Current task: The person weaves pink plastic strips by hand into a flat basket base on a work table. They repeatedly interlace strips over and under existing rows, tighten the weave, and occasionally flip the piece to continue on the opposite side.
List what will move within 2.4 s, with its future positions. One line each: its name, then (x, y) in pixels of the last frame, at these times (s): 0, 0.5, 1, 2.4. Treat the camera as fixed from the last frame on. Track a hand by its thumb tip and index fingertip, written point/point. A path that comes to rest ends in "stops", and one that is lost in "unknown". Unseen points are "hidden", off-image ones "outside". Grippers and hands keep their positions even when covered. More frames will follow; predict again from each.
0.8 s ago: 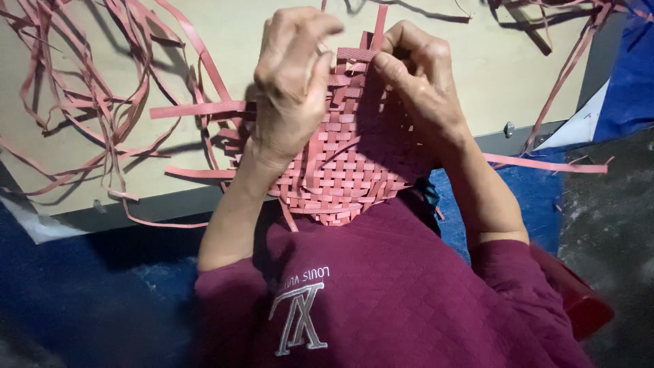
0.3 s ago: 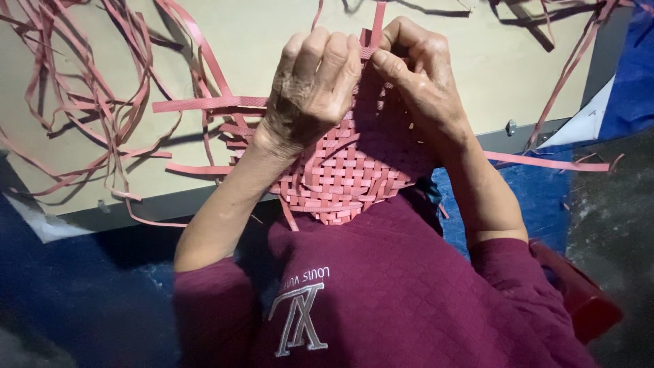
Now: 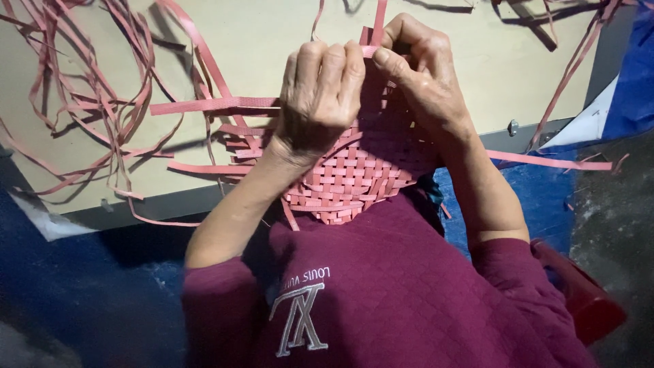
left hand: (352, 48)/(353, 43) (363, 60)/(361, 57) (360, 76)/(345, 54) (376, 83)/(358, 67)
right hand: (371, 51)/(385, 59) (375, 56)/(379, 59) (373, 56)/outside (374, 66)/(385, 73)

